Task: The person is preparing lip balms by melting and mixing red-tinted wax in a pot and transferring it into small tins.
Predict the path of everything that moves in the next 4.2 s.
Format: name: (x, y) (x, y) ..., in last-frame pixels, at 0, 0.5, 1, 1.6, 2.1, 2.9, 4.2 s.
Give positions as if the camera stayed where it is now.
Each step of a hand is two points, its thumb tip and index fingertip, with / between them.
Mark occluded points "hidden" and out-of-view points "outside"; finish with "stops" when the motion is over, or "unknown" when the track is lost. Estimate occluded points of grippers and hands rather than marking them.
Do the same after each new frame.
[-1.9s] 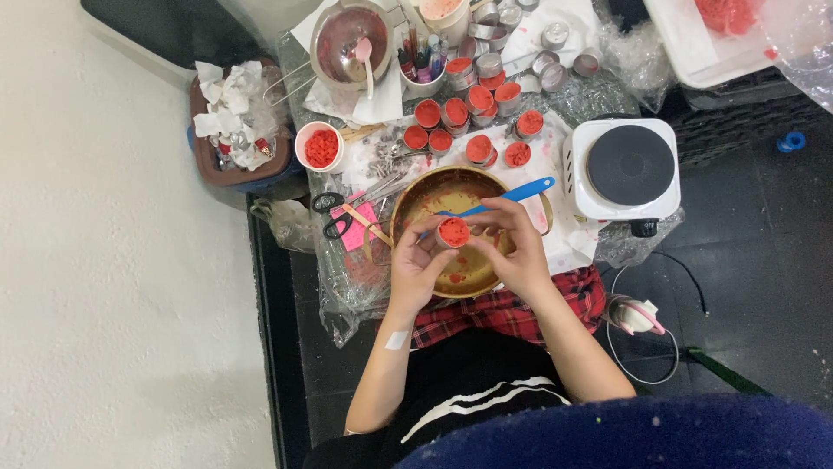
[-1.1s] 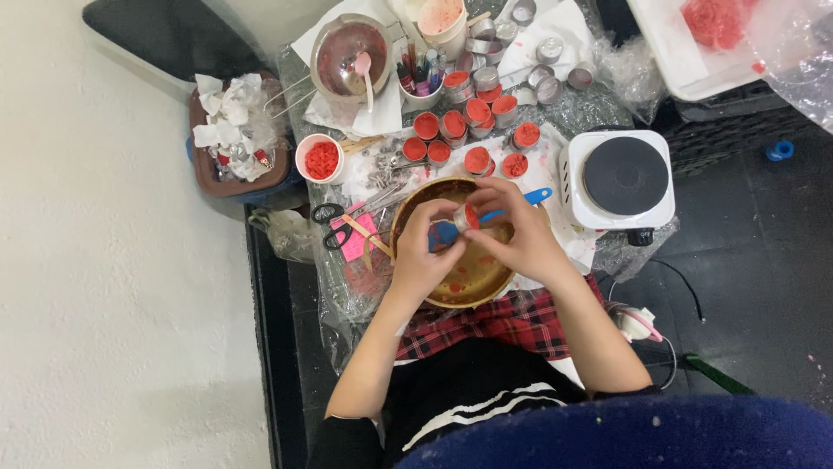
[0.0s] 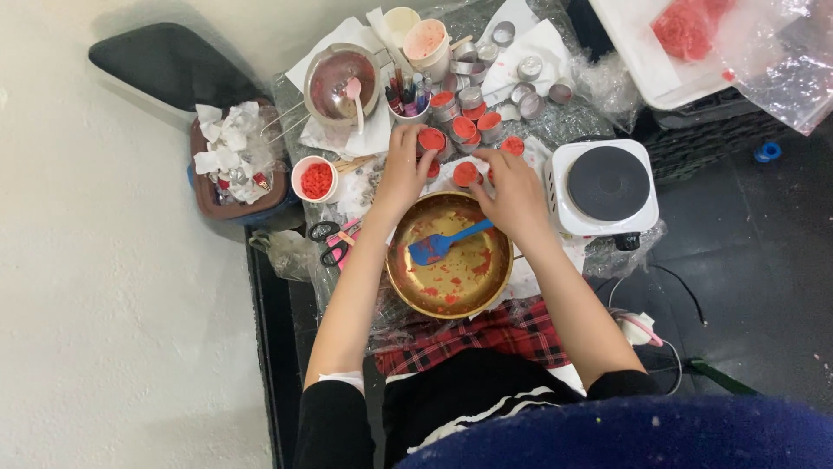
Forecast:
small silver tin of red wax: hidden hidden (425, 230) (428, 236) (441, 242) (518, 136) (525, 133)
small silver tin of red wax: (431, 139) (434, 206) (507, 246) (523, 243) (524, 245) (524, 245) (540, 259)
left hand: (434, 151)/(423, 125) (433, 213)/(434, 188) (408, 226)/(431, 214) (416, 240)/(427, 221) (420, 237)/(435, 225) (434, 246)/(432, 236) (468, 255)/(466, 241)
right hand: (472, 187)/(478, 154) (450, 233)/(453, 190) (499, 262)/(514, 229) (518, 261)/(540, 231) (468, 259)/(474, 228) (507, 152)/(533, 133) (531, 270)/(555, 236)

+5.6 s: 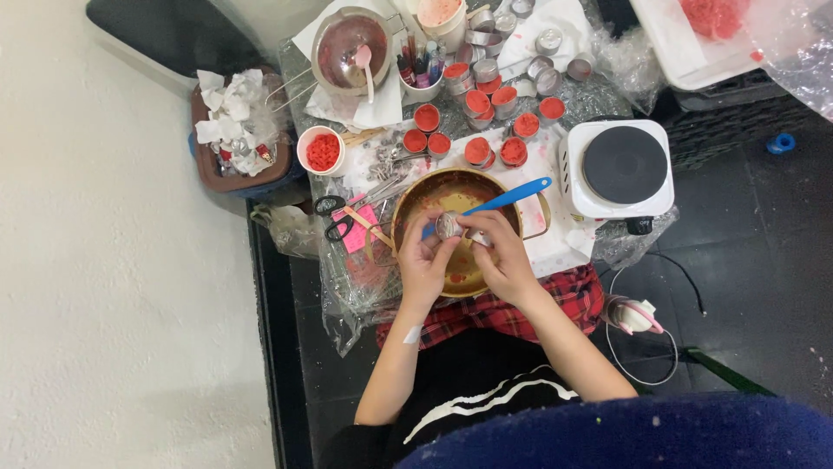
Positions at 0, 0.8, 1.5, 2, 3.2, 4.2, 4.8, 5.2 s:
small silver tin of red wax: (480, 238) (482, 245) (497, 233) (495, 232) (495, 239) stops
left hand: (456, 239)/(440, 210) (458, 237)/(440, 209) (453, 245)/(443, 213) (458, 245)/(444, 214) (460, 243)/(450, 234) (459, 242)/(437, 223) stops
right hand: (477, 246)/(462, 221) (461, 244)/(469, 235) (468, 241)/(469, 219) (469, 245)/(472, 236) (470, 240)/(475, 231) (471, 241)/(473, 233) (471, 242)/(478, 235) (472, 239)/(472, 229)

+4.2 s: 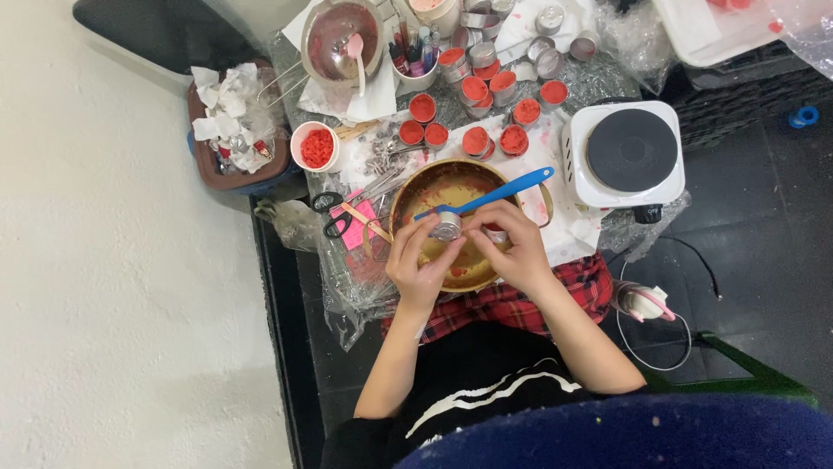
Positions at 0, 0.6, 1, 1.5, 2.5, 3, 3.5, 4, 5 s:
small silver tin of red wax: (495, 233) (495, 233) (498, 232) (497, 236) (489, 218) (480, 219) (472, 229) (462, 237) (459, 239)
small silver tin of red wax: (445, 227) (447, 227) (451, 228) (454, 232) (418, 223) (357, 212) (373, 208) stops
left hand: (458, 236)/(434, 218) (460, 239)/(433, 218) (458, 242)/(438, 221) (458, 240)/(444, 229) (430, 237)/(401, 204) (370, 217)/(347, 197) (471, 250)/(464, 211) (472, 254)/(458, 220) (469, 253)/(454, 223)
right hand: (470, 234)/(473, 225) (470, 235)/(477, 228) (471, 231)/(471, 221) (469, 233)/(474, 227) (481, 238)/(488, 188) (481, 240)/(491, 193) (478, 241)/(477, 216) (481, 237)/(468, 222) (480, 247)/(481, 232)

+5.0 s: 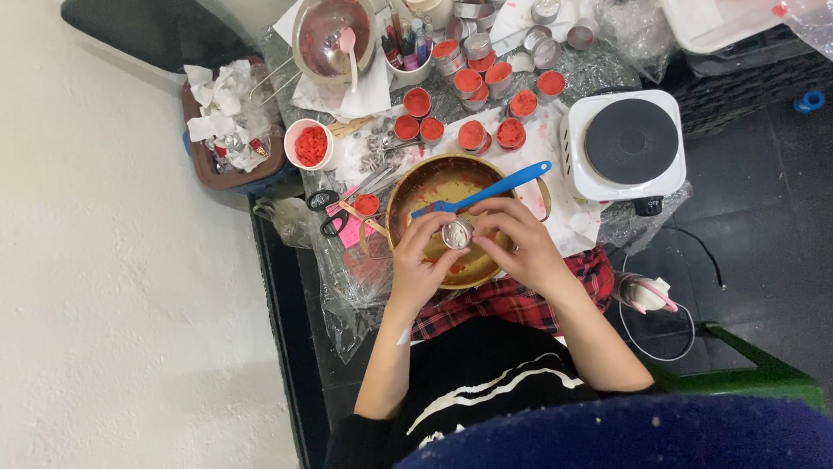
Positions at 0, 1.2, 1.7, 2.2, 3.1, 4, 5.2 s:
small silver tin of red wax: (456, 234) (455, 233) (450, 232) (452, 229) (452, 226) hidden (432, 145)
small silver tin of red wax: (416, 102) (416, 102) (416, 102) (416, 102) (416, 102) (416, 102) (457, 144)
left hand: (466, 249)/(450, 218) (460, 252)/(441, 225) (438, 238)/(440, 217) (448, 241)/(438, 222) (464, 246)/(434, 227) (420, 156)/(407, 115) (447, 162)/(439, 129)
right hand: (477, 243)/(477, 227) (486, 233)/(484, 229) (471, 241)/(467, 220) (469, 243)/(475, 231) (491, 229)/(487, 211) (543, 153)/(546, 100) (453, 175)/(462, 121)

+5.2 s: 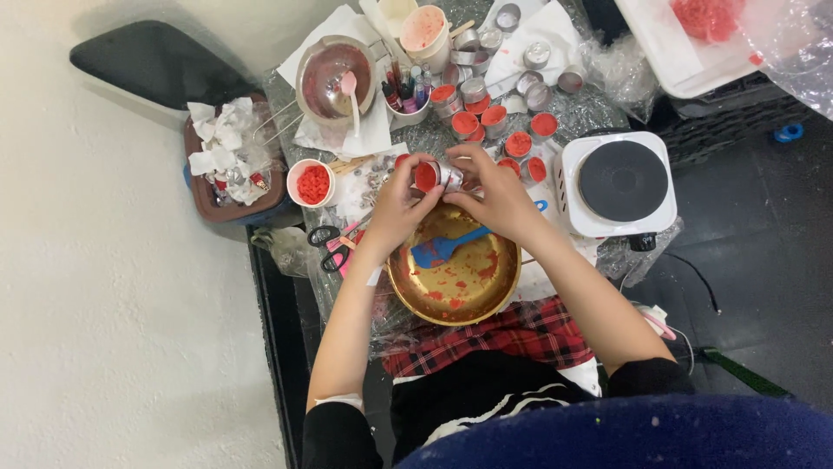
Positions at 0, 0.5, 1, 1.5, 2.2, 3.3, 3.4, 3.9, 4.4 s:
small silver tin of red wax: (427, 176) (387, 176) (362, 170) stops
small silver tin of red wax: (450, 177) (476, 205) (468, 237) (464, 247) (444, 242) (456, 247) (457, 247) (460, 256) (464, 254)
left hand: (440, 190)/(432, 159) (405, 185)/(385, 158) (458, 247)/(457, 207) (465, 262)/(456, 226) (448, 258)/(434, 230) (456, 261)/(439, 256) (456, 259)/(438, 257) (457, 274)/(452, 277) (458, 278)/(450, 287)
right hand: (446, 203)/(454, 152) (473, 222)/(481, 189) (476, 252)/(474, 217) (476, 255)/(480, 235) (474, 251)/(470, 238) (468, 251)/(467, 230) (471, 247)/(467, 232) (475, 247)/(468, 239) (474, 248)/(469, 242)

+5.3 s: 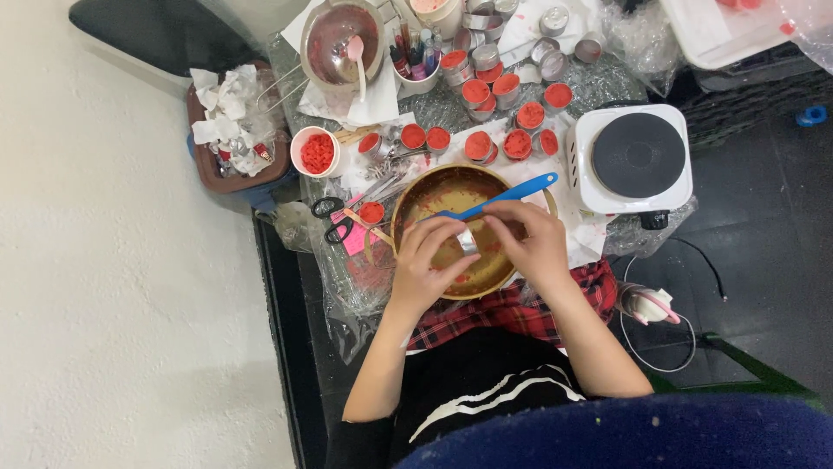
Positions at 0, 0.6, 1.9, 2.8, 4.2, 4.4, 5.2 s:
small silver tin of red wax: (370, 143) (370, 143) (370, 143) (390, 151) (488, 224) (484, 229) (474, 235)
small silver tin of red wax: (466, 241) (467, 240) (451, 117) stops
small silver tin: hidden hidden hidden hidden (421, 228) (425, 231) (449, 247)
left hand: (475, 257)/(461, 226) (467, 250)/(462, 236) (458, 129)/(435, 88) (392, 163)/(384, 141) (414, 239)/(416, 204) (414, 238)/(421, 203) (474, 248)/(468, 228)
right hand: (489, 220)/(487, 210) (481, 246)/(484, 241) (471, 254)/(486, 247) (474, 251)/(470, 240) (485, 241)/(497, 201) (481, 248)/(486, 208) (482, 249)/(471, 215)

